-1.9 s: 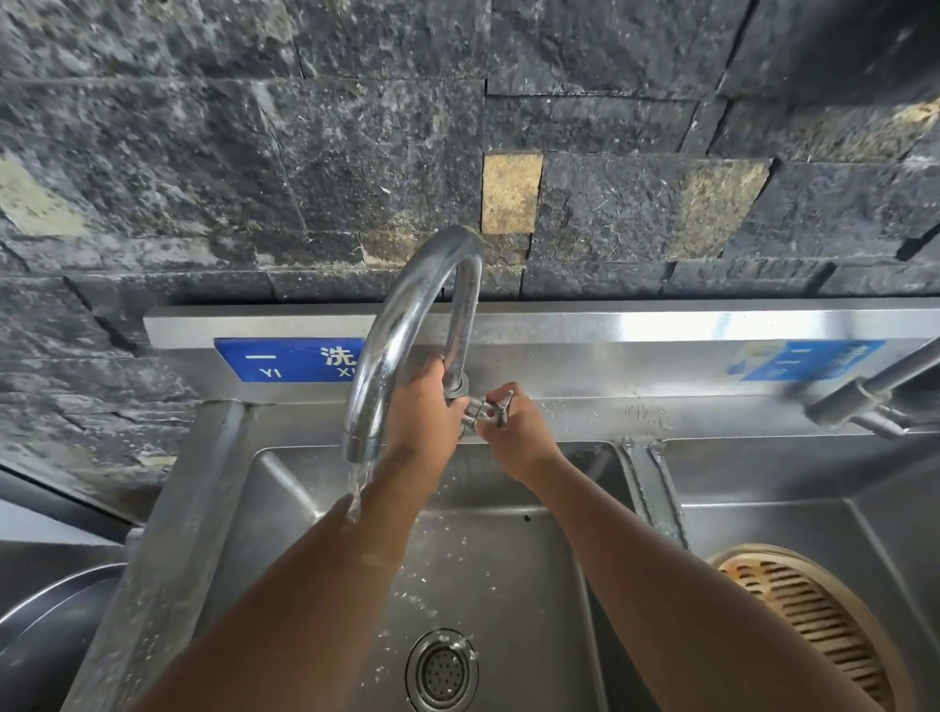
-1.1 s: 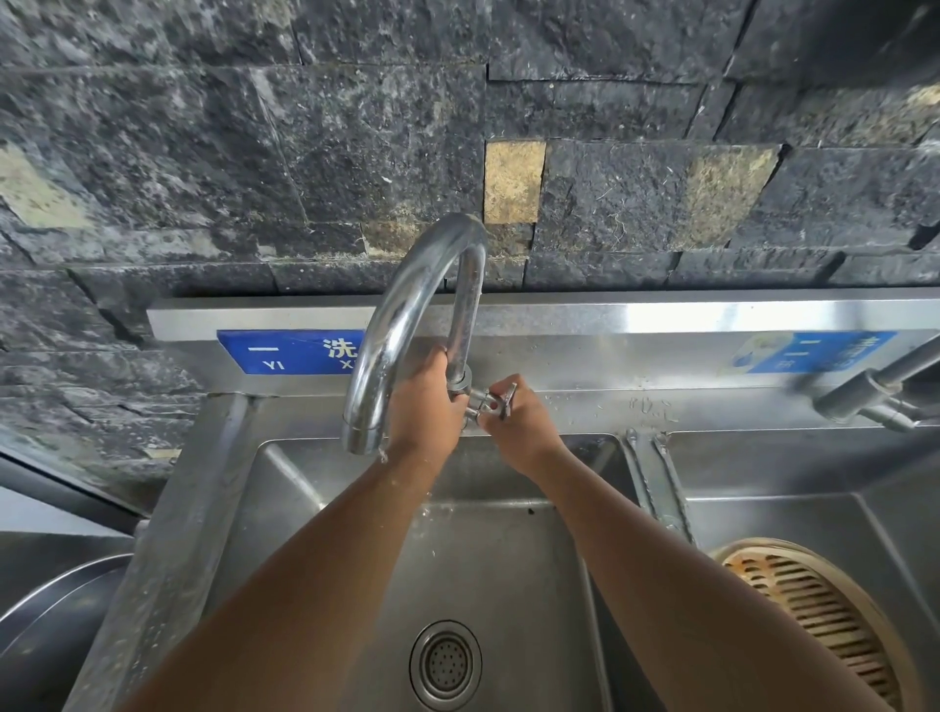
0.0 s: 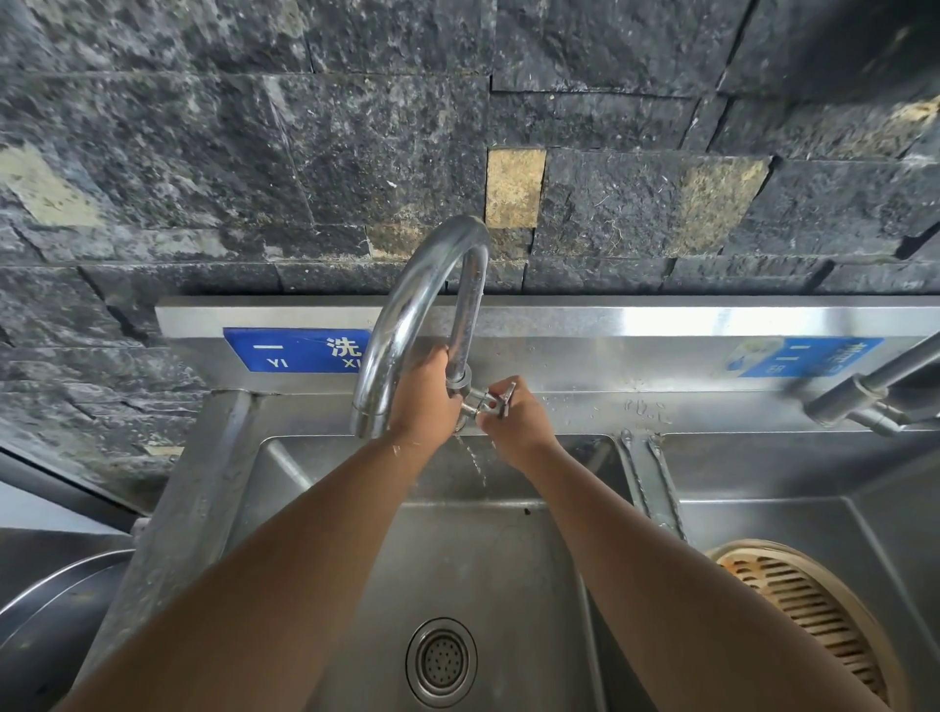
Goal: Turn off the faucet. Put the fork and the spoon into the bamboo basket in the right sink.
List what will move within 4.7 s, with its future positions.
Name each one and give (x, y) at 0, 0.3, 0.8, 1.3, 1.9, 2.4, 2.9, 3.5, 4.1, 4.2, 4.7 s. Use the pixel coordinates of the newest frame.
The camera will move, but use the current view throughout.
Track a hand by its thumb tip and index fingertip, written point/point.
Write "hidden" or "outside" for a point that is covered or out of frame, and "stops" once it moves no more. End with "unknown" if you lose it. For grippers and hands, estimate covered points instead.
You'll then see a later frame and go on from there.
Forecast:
long twisted metal spoon-fork: (668, 487) (668, 487) (668, 487) (668, 487) (671, 525) (683, 530) (747, 578) (795, 638) (800, 655) (806, 656) (811, 655)
left hand: (455, 393)/(451, 371) (470, 434)/(457, 374) (622, 541)/(592, 491) (754, 641)/(647, 593) (721, 645)/(662, 641) (720, 643)/(667, 645) (718, 638)/(667, 643) (717, 638)/(670, 648) (717, 637)/(675, 649) stops
right hand: (487, 417)/(490, 397) (505, 445)/(518, 406) (692, 515)/(680, 524) (751, 566)/(737, 566) (682, 531)/(689, 537) (695, 524)/(706, 543) (747, 568)/(754, 585) (783, 630)/(798, 645) (796, 648)/(800, 662) (798, 644)/(804, 664) (798, 643)/(814, 670)

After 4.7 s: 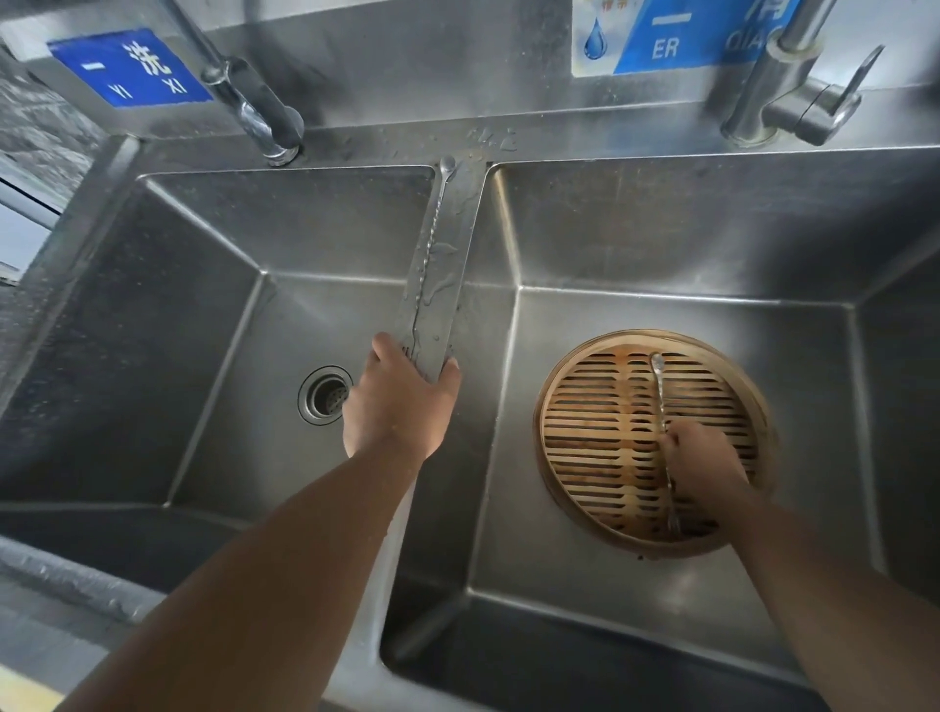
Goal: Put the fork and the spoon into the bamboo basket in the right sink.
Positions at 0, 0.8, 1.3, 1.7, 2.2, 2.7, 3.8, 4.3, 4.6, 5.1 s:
long twisted metal spoon-fork: (665, 443) (668, 444) (652, 417) stops
long twisted metal spoon-fork: (427, 258) (427, 258) (427, 258) (427, 258) (439, 258) (478, 273) (619, 437) stops
right hand: (664, 435)/(665, 458) (667, 437)/(673, 459) (650, 380)/(662, 411) (488, 264)/(502, 281) (426, 243)/(474, 233) (491, 260)/(482, 276) (625, 435)/(622, 435) (629, 428)/(623, 439) (623, 426)/(620, 437) (619, 429)/(619, 436)

